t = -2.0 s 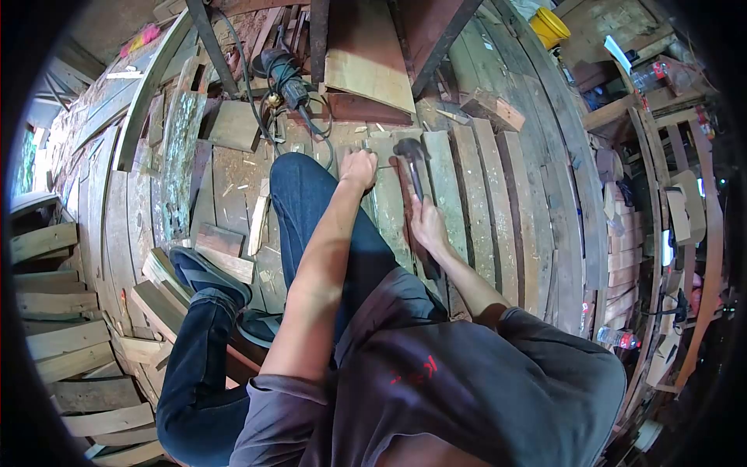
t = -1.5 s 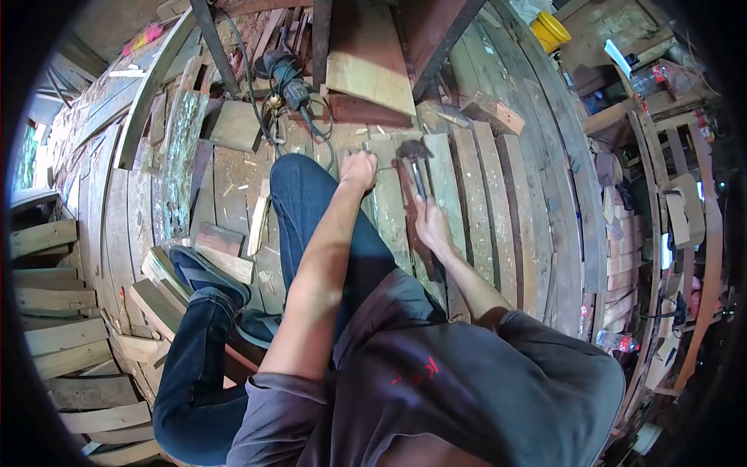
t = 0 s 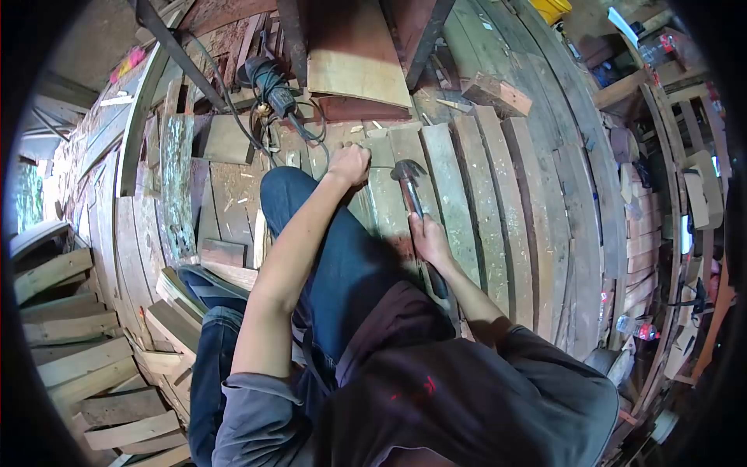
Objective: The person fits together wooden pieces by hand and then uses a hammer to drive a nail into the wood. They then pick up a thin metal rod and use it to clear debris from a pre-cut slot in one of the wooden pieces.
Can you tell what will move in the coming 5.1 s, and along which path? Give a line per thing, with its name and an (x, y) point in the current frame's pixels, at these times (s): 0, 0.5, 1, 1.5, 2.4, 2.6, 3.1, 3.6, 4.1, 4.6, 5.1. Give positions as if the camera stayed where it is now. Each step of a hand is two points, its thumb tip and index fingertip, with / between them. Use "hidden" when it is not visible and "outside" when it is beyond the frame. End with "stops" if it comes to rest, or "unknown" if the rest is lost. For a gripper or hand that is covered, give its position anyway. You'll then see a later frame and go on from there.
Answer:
claw hammer with dark handle: (419, 216) (420, 211) (415, 199) (416, 197) (414, 199) (418, 192) (418, 197) stops
right hand: (415, 214)/(419, 224) (417, 211)/(420, 219) (411, 203)/(416, 210) (411, 198)/(417, 206) (411, 198)/(418, 207) (411, 193)/(417, 204) (414, 195)/(417, 207) (416, 201)/(421, 212) (420, 201)/(424, 215) (422, 200)/(425, 214) (416, 198)/(420, 212)

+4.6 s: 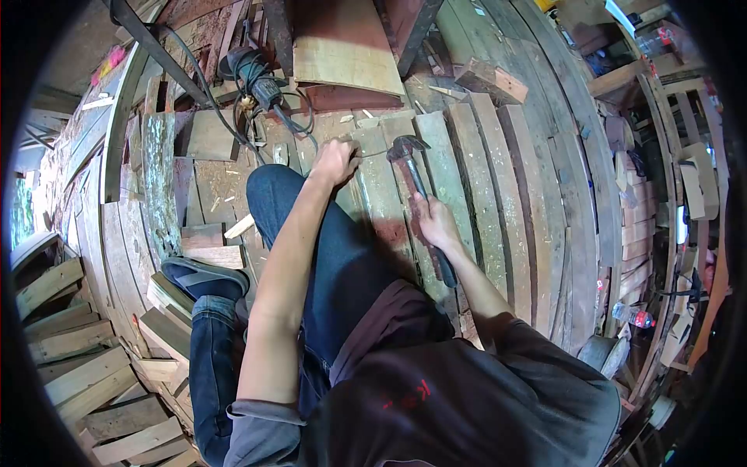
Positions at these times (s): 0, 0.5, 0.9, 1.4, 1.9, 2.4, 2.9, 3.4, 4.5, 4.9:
claw hammer with dark handle: (421, 195) (417, 193) (411, 188) (417, 184) (409, 188) (408, 188) (407, 189) (410, 187) (412, 184) (406, 183)
right hand: (420, 194)/(422, 208) (413, 193)/(417, 207) (405, 188)/(411, 201) (411, 180)/(416, 198) (406, 188)/(412, 200) (406, 189)/(413, 200) (407, 187)/(414, 196) (404, 190)/(411, 200) (409, 183)/(414, 196) (402, 185)/(409, 194)

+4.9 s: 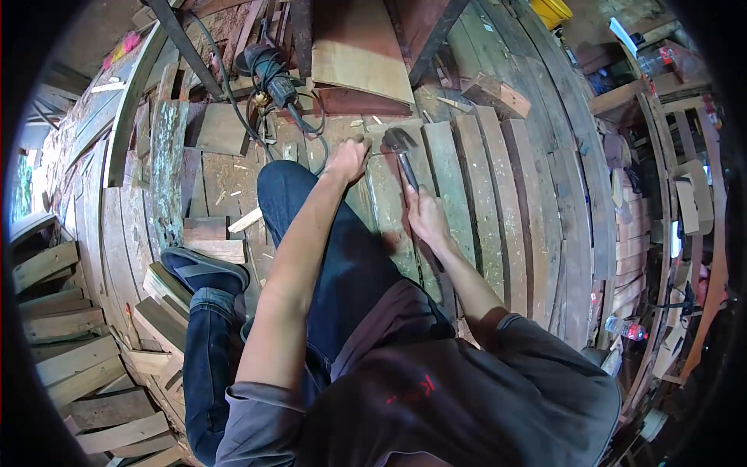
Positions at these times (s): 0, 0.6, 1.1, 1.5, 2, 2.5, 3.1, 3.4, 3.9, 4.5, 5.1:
claw hammer with dark handle: (414, 187) (417, 185) (414, 183) (412, 184) (418, 184) (416, 185) (410, 181) (414, 176) (418, 171) (415, 179) (423, 179)
right hand: (411, 188)/(416, 198) (414, 187)/(421, 196) (410, 184)/(416, 195) (408, 182)/(414, 193) (413, 184)/(418, 194) (413, 189)/(420, 196) (408, 179)/(415, 186) (409, 176)/(415, 185) (413, 172)/(419, 183) (412, 181)/(417, 191) (418, 179)/(425, 188)

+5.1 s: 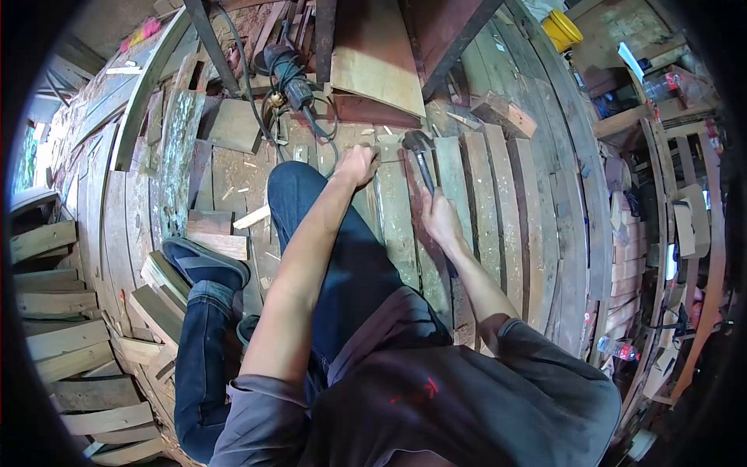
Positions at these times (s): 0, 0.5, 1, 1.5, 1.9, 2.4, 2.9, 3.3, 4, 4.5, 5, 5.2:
claw hammer with dark handle: (431, 190) (427, 196) (448, 203) (450, 191) (455, 195) (458, 188) (439, 193) (430, 198) (434, 210) (411, 233) stops
thin metal rod: (386, 161) (387, 162) (384, 152) (390, 160) (390, 149) (387, 159) (388, 145) (382, 151) (375, 121) (284, 83) (226, 162) (222, 167)
left hand: (377, 162)/(374, 157) (371, 163)/(377, 156) (371, 152)/(372, 148) (381, 155)/(380, 160) (381, 154)/(381, 159) (383, 152)/(385, 155) (379, 149)/(381, 153) (380, 150)/(383, 155) (370, 136)/(371, 134) (248, 116)/(249, 104) (211, 183)/(206, 170) (208, 190)/(201, 178)
right hand: (426, 190)/(432, 200) (424, 191)/(425, 207) (446, 194)/(445, 215) (452, 178)/(444, 202) (458, 179)/(449, 201) (462, 172)/(451, 194) (441, 179)/(434, 202) (431, 186)/(430, 209) (435, 217)/(446, 216) (350, 111)/(344, 117) (252, 138)/(255, 151) (247, 149)/(249, 160)

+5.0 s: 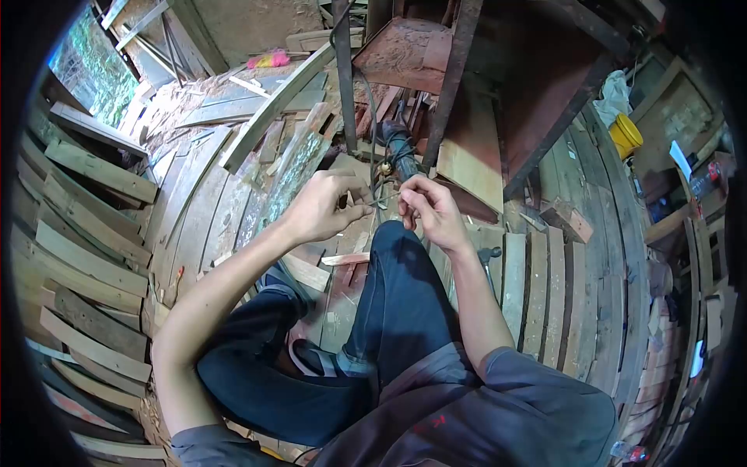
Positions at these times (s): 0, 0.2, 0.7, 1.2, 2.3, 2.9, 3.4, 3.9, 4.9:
thin metal rod: (381, 201) (376, 203) (368, 204) (376, 204) (445, 247) (456, 240) (454, 244) stops
left hand: (366, 210)/(363, 200) (362, 213)/(358, 204) (348, 210)/(344, 204) (356, 210)/(353, 207) (430, 245)/(430, 240) (443, 240)/(446, 237) stops
right hand: (403, 192)/(400, 201) (397, 198)/(394, 206) (390, 199)/(388, 212) (397, 201)/(394, 207) (462, 244)/(462, 251) (495, 265)/(503, 266) (491, 316)/(504, 311) stops

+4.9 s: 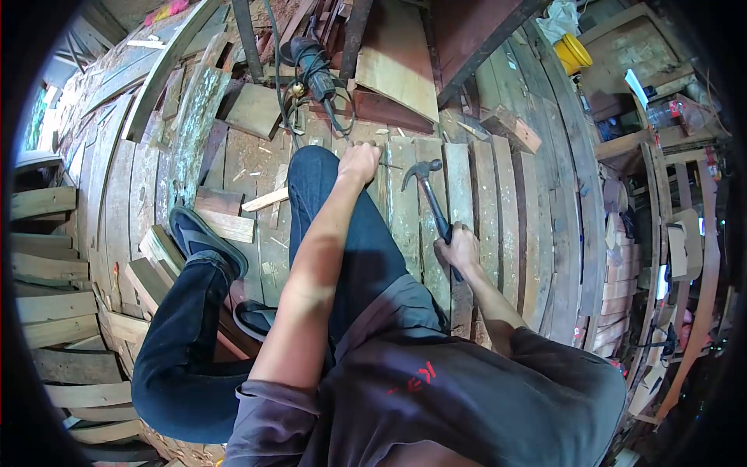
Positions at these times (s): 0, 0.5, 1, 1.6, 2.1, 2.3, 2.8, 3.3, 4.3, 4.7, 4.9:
claw hammer with dark handle: (438, 215) (441, 210) (455, 210) (432, 203) (428, 202) (436, 196) (434, 197) (432, 198) (429, 203) (434, 197) (432, 196)
right hand: (443, 240)/(457, 231) (447, 231)/(455, 221) (448, 220)/(446, 225) (429, 215)/(431, 226) (427, 213)/(430, 227) (429, 208)/(429, 222) (431, 210)/(432, 225) (430, 211)/(427, 229) (428, 217)/(430, 230) (431, 211)/(433, 226) (428, 211)/(429, 223)

